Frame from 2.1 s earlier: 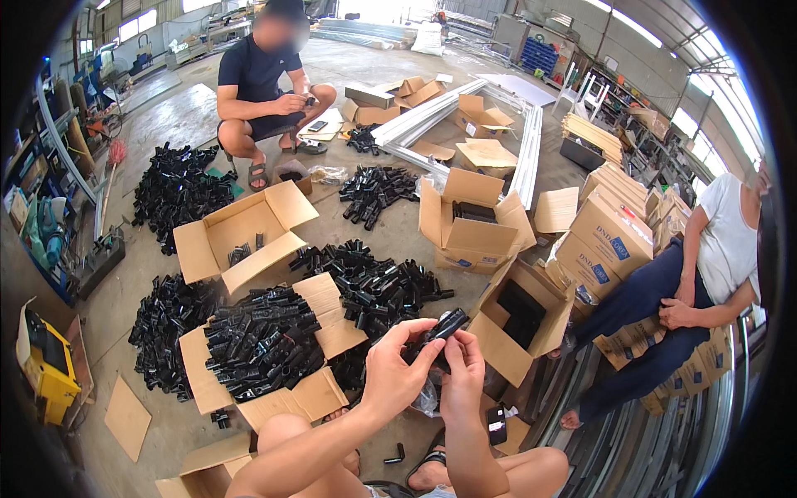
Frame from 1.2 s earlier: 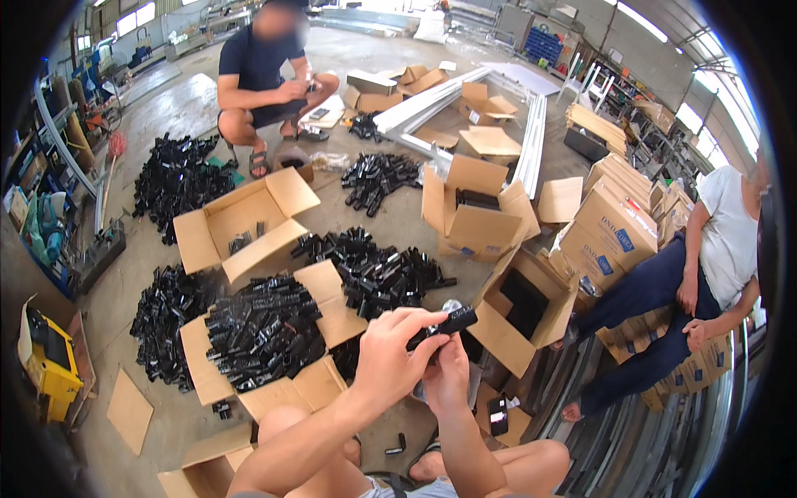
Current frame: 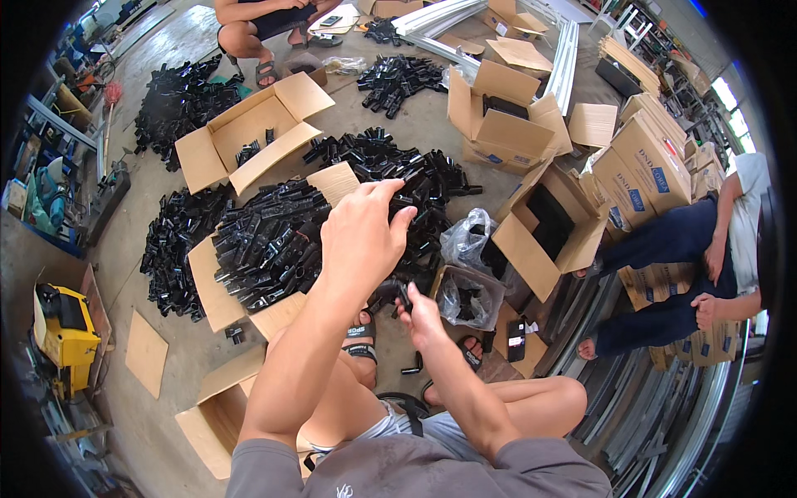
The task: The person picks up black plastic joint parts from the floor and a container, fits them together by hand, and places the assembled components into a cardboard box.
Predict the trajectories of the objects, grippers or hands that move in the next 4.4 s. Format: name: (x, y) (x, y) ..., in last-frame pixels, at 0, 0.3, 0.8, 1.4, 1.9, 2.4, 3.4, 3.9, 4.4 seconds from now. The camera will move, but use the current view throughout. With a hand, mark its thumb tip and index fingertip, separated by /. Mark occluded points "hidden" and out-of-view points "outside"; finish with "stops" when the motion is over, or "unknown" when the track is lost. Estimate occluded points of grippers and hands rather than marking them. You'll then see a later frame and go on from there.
black elbow joint half: (415, 366) (415, 366) (410, 363) (431, 247) (470, 197) (518, 191) (551, 223) (506, 194) (481, 196)
black elbow joint half: hidden hidden hidden hidden hidden (400, 313) (490, 230) (500, 223) (512, 235)
left hand: (408, 210)/(395, 183) (385, 194)/(377, 171) (406, 192)/(390, 194) (407, 286)/(400, 266) (418, 212)/(411, 191) (439, 219)/(433, 197) (471, 242)/(466, 216) (469, 234)/(464, 222) (482, 254)/(480, 234)
right hand: (411, 278)/(398, 290) (414, 220)/(399, 229) (413, 359)/(426, 353) (421, 251)/(431, 251) (406, 316)/(408, 300) (404, 316)/(405, 313) (482, 230)/(480, 211) (490, 229)/(511, 214) (498, 233)/(521, 226)

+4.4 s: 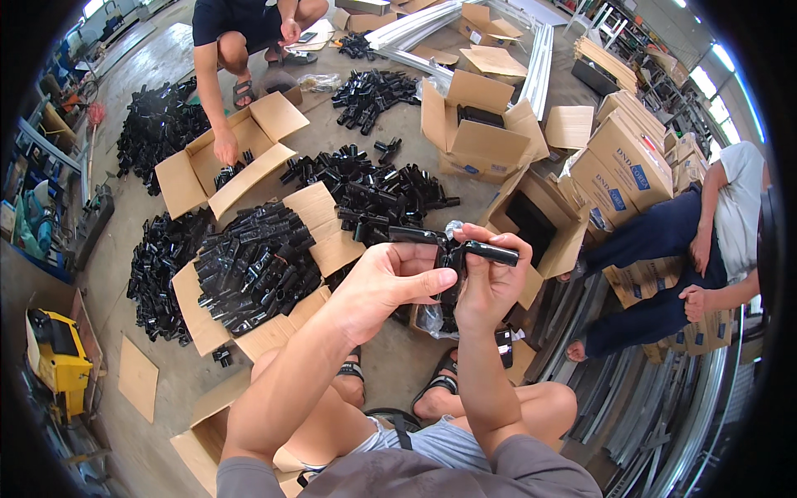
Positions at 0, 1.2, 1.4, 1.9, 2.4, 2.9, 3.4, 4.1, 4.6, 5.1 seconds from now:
black elbow joint half: (421, 239) (383, 212) (400, 216) (372, 204) (389, 215) (389, 215) (398, 222) (411, 233) (394, 216) (382, 214)
black elbow joint half: (486, 253) (441, 213) (452, 217) (438, 198) (467, 207) (465, 211) (443, 215) hidden hidden hidden
small black bolt: hidden hidden hidden (483, 272) (464, 234) (450, 232) (439, 235) hidden hidden hidden
left hand: (453, 275)/(453, 253) (427, 241)/(412, 226) (436, 245)/(422, 229) (420, 231)/(405, 212) (437, 248)/(432, 227) (440, 253)/(435, 225) (428, 250)/(413, 228) (405, 223)/(418, 227) (377, 206)/(398, 207) (363, 207)/(377, 200)
right hand: (471, 252)/(495, 243) (466, 276)/(473, 271) (471, 276)/(478, 271) (480, 275)/(483, 264) (463, 241)/(487, 223) (452, 242)/(457, 227) (444, 241)/(440, 230) (428, 228)/(420, 224) (479, 240)/(464, 247) (448, 319)/(448, 318)

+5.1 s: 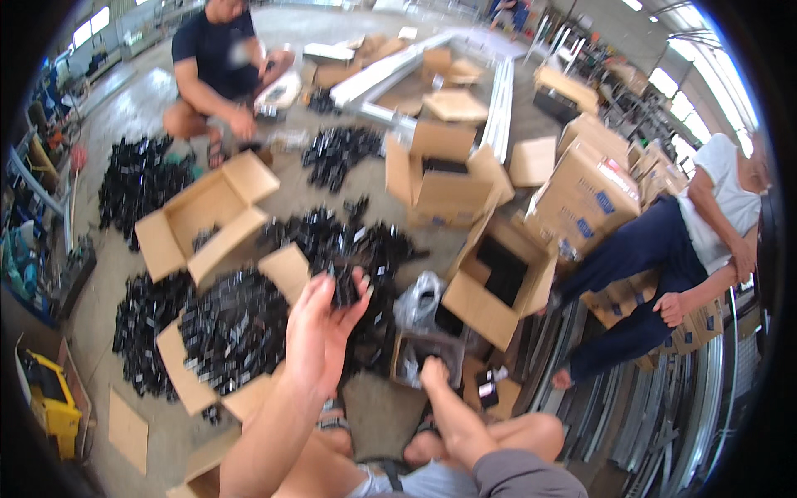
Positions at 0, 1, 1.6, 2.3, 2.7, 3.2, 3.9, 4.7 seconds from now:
black elbow joint half: (344, 286) (345, 284) (318, 275) (324, 268) (324, 267) (329, 269) stops
black elbow joint half: hidden hidden (380, 267) (394, 271) (393, 270) (398, 272) stops
left hand: (325, 282)/(339, 273) (341, 283)/(339, 277) (349, 294)/(336, 282) (364, 298)/(345, 284) (365, 297)/(346, 284) (371, 300)/(351, 284) stops
right hand: (427, 367)/(427, 365) (420, 306)/(418, 301) (367, 288)/(375, 275) (382, 288)/(383, 275) (381, 287)/(383, 276) (384, 289)/(389, 275) (380, 289)/(382, 278) (387, 292)/(388, 282)

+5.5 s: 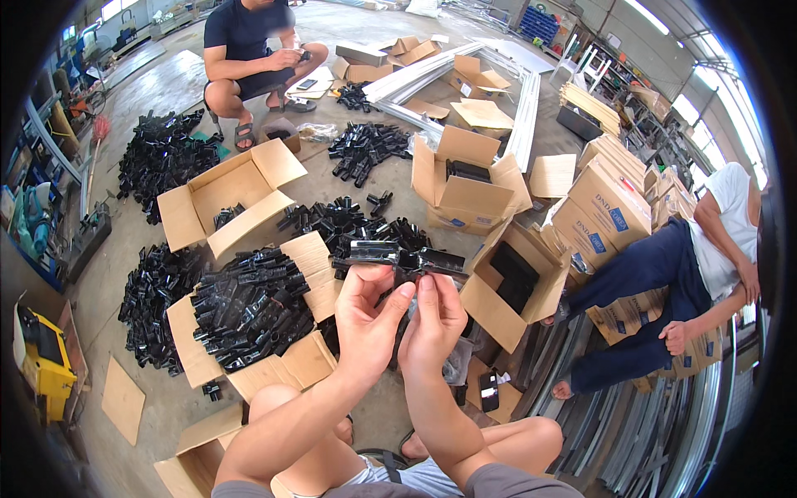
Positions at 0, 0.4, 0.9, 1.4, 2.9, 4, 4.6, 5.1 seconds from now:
black elbow joint half: (372, 254) (373, 253) (374, 255) (372, 258) (377, 258) (395, 260) (403, 258) (397, 262)
black elbow joint half: (440, 261) (438, 260) (436, 264) (434, 264) (437, 269) (445, 276) stops
left hand: (409, 289)/(390, 272) (408, 287)/(391, 270) (406, 289)/(391, 276) (405, 288)/(390, 276) (410, 293)/(394, 281) (415, 295)/(404, 281) (416, 289)/(404, 274) (419, 295)/(408, 281)
right hand: (422, 279)/(421, 271) (420, 277)/(421, 271) (417, 282)/(424, 270) (415, 279)/(417, 269) (422, 285)/(419, 276) (431, 286)/(428, 282) stops

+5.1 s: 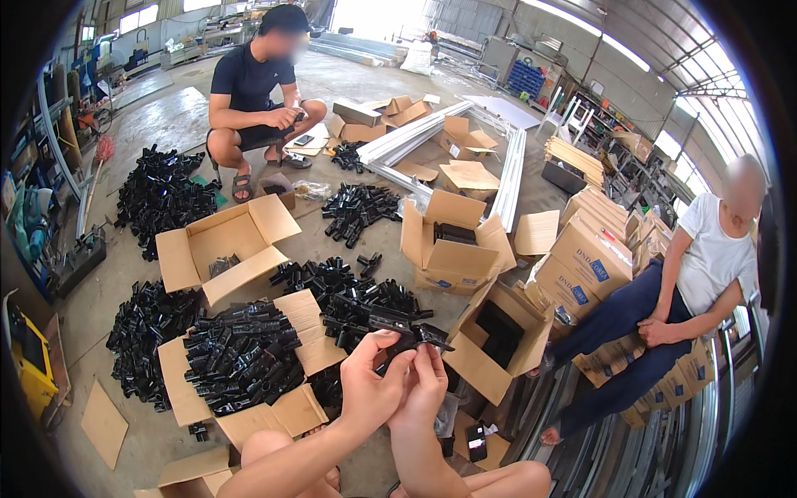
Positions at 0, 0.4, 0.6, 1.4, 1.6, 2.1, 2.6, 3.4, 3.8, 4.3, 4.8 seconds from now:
black elbow joint half: (390, 324) (412, 327) (403, 330) (359, 325) (341, 308) (335, 295) (350, 302) (395, 330) (413, 347) (413, 353) (398, 336)
black elbow joint half: (432, 337) (439, 339) (442, 345) (399, 350) (391, 345) (373, 331) (376, 350) (376, 353) (385, 363) (384, 369) (371, 356)
black joint cover piece: hidden hidden hidden hidden hidden hidden (465, 446) (479, 373) (422, 363) (421, 368) (397, 350)
left hand: (409, 353)/(399, 340) (415, 355)/(407, 342) (424, 360)/(413, 342) (382, 346)/(378, 322) (359, 328)/(352, 292) (355, 317)/(335, 283) (358, 311)/(355, 296) (410, 347)/(407, 325) (421, 373)/(421, 350) (418, 374)/(415, 349) (402, 358)/(395, 325)
right hand: (423, 348)/(422, 340) (428, 350)/(423, 340) (444, 358)/(441, 348) (420, 359)/(416, 348) (432, 370)/(414, 375) (480, 399)/(468, 403) (445, 442)/(457, 436) (475, 378)/(472, 372) (414, 377)/(428, 350) (418, 377)/(426, 352) (443, 383)/(444, 381)

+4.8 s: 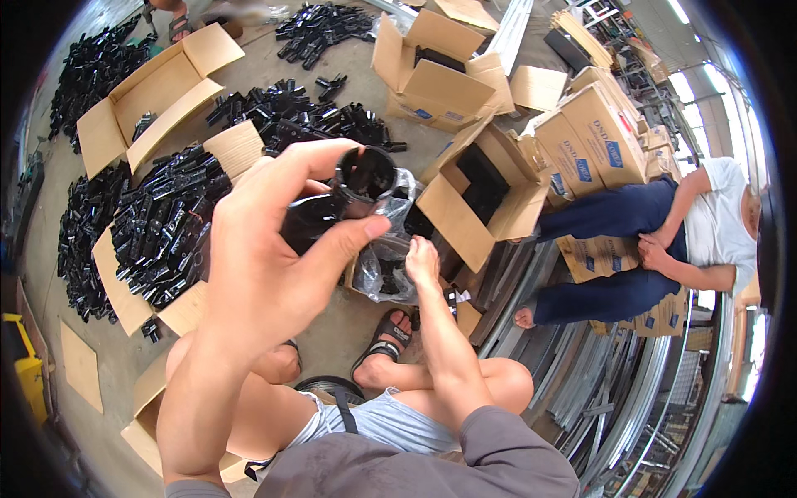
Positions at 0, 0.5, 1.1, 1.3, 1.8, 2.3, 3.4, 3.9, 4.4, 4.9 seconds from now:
black elbow joint half: (364, 181) (365, 182) (368, 173) (369, 187) (395, 218) (390, 199) (392, 207) (411, 201) (387, 192) (378, 165)
black elbow joint half: (309, 222) (319, 205) (325, 207) hidden hidden hidden hidden hidden (333, 276) (319, 265)
black joint cover piece: (361, 209) hidden hidden hidden hidden (408, 280) hidden (393, 256) (376, 257) (376, 233)
small black bolt: hidden hidden (415, 237) (397, 220) (419, 217) (415, 223) hidden hidden hidden hidden
left hand: (370, 224)/(360, 157) (379, 220)/(367, 152) (381, 217)/(373, 148) (390, 225)/(389, 149) (415, 249)/(423, 181) (407, 245)/(409, 165) (375, 259)/(366, 165) (376, 204)/(377, 184) (352, 199)/(374, 199) (339, 183)/(361, 175)
right hand: (417, 238)/(418, 235) (398, 232)/(404, 225) (418, 234)/(419, 230) (406, 230)/(409, 220) (432, 220)/(439, 207) (418, 239)/(432, 226) (378, 214)/(384, 220) (416, 201)/(399, 196) (442, 191)/(411, 192) (386, 275)/(389, 270)

